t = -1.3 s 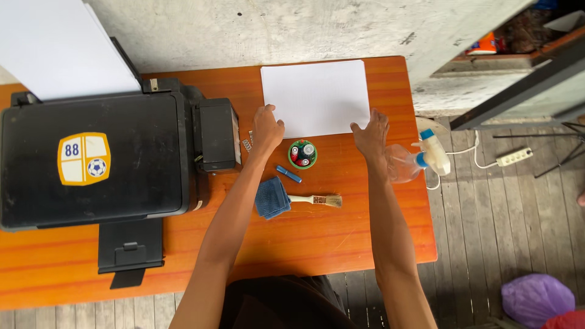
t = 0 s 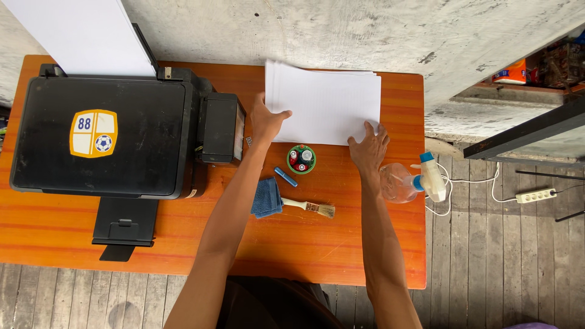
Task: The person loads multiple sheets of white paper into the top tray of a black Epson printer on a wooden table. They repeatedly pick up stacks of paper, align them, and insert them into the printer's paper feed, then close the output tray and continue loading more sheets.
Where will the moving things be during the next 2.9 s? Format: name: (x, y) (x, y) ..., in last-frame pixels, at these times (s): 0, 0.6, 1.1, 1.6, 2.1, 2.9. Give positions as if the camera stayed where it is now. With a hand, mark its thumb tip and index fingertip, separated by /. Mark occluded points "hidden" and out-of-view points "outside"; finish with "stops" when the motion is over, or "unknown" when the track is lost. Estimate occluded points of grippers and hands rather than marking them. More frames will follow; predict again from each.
stack of white paper sheets: (323, 105) (326, 108) (336, 84) (236, 118) (119, 166) (106, 162)
left hand: (290, 112)/(269, 95) (294, 119)/(286, 111) (285, 100)/(280, 85) (171, 149)/(164, 125) (60, 188)/(59, 176) (37, 185)/(42, 179)
right hand: (350, 140)/(368, 123) (349, 142)/(367, 125) (354, 119)/(392, 106) (295, 144)/(299, 128) (186, 195)/(184, 190) (171, 184)/(189, 166)

